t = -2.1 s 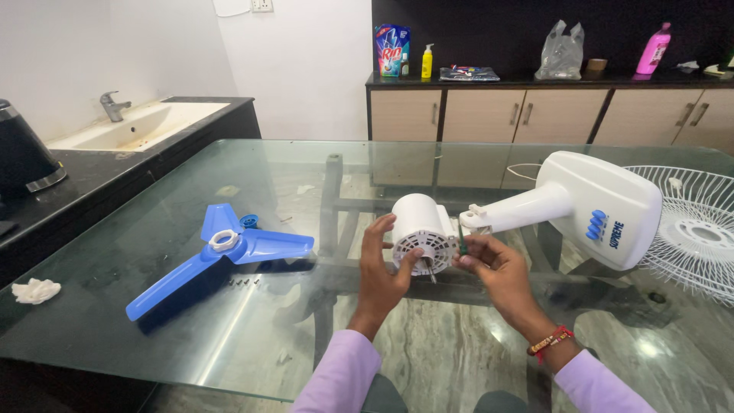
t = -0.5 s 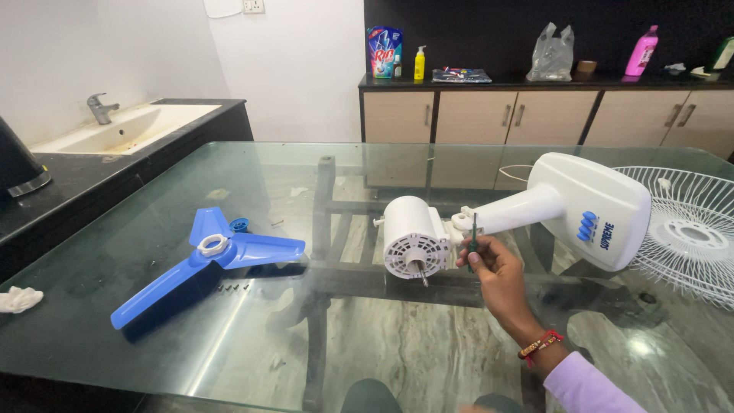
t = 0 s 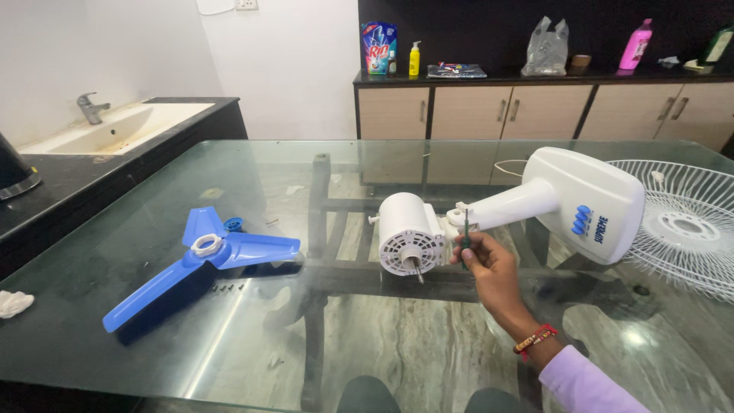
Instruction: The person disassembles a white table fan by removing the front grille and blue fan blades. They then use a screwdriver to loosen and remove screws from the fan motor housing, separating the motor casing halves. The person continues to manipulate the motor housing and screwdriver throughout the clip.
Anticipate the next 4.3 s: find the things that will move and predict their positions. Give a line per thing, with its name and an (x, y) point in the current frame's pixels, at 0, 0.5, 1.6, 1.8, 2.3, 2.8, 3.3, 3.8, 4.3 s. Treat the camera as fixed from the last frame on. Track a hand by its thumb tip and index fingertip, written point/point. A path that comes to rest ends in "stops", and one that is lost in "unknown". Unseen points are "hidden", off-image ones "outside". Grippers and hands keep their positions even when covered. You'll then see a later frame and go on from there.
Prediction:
green-handled screwdriver: (466, 239) (468, 237) (476, 249) (468, 259) (469, 258) (475, 260) (480, 261) (448, 260) hidden
right hand: (463, 252)/(457, 242) (466, 250)/(461, 240) (464, 248)/(462, 249) (454, 251)/(448, 250) (453, 252)/(448, 239) (444, 261)/(445, 241) (454, 252)/(448, 236) (421, 277)/(445, 207) (428, 260)/(449, 205)

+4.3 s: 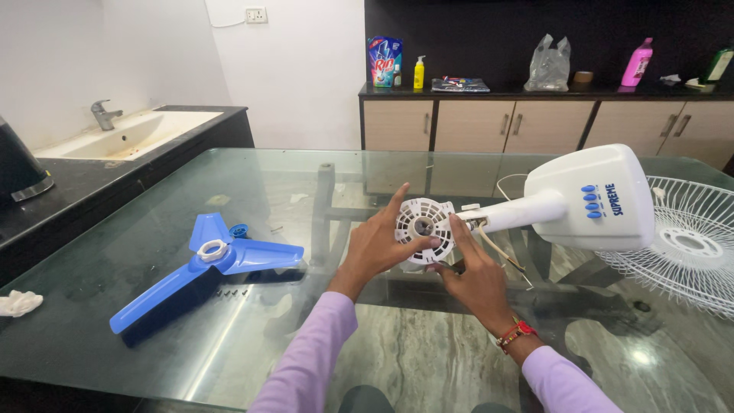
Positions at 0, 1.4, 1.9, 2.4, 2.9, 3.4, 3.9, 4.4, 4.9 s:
white table fan body with motor and base: (522, 211) (509, 207) (503, 207) (508, 214) (506, 210) (507, 211) (509, 209) (503, 211) (499, 211)
green-handled screwdriver: hidden (496, 242) (484, 236) (488, 228) (500, 223) (491, 231) (489, 219) stops
left hand: (436, 247)/(403, 185) (430, 266)/(396, 206) (427, 264)/(395, 208) (424, 267)/(389, 208) (427, 275)/(389, 208) (426, 268)/(376, 203) (425, 267)/(382, 205) (424, 265)/(383, 204) (422, 260)/(380, 203)
right hand: (433, 268)/(454, 214) (488, 256)/(496, 231) (481, 247)/(481, 224) (489, 236)/(496, 222) (508, 226)/(507, 216) (497, 230)/(496, 222) (491, 215)/(490, 206) (482, 210)/(484, 211) (492, 208)/(487, 212)

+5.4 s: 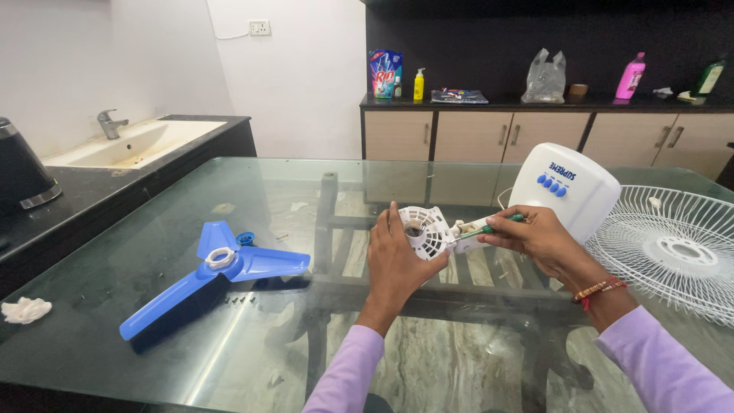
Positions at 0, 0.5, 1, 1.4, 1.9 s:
left hand: (445, 255)/(391, 205) (442, 251)/(400, 210) (446, 248)/(397, 190) (446, 253)/(409, 191) (444, 245)/(417, 210)

